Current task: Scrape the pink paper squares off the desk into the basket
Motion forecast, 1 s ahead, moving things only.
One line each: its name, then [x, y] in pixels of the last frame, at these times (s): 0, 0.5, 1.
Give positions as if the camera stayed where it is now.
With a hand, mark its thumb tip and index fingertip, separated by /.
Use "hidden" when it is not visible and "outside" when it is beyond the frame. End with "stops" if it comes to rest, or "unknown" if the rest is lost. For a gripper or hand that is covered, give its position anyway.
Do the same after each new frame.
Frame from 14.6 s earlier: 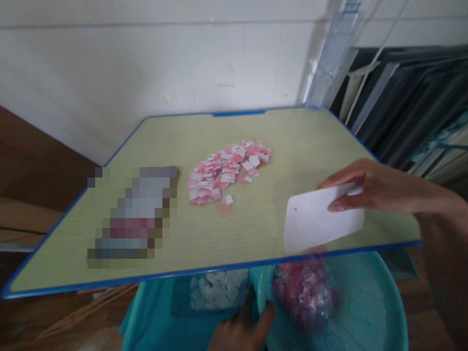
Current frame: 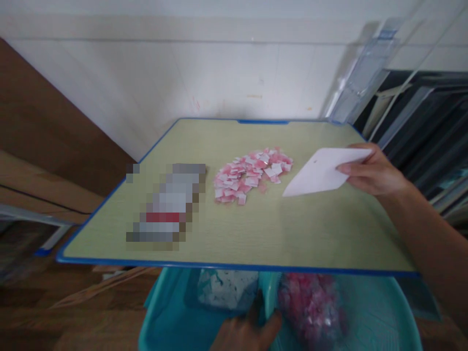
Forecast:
white plastic scraper card: [323, 171] [299, 165] [312, 164]
small clump of pink paper squares: [273, 174] [271, 176] [281, 200]
right hand: [339, 174]/[339, 160] [308, 169]/[308, 165] [324, 160]/[328, 156]

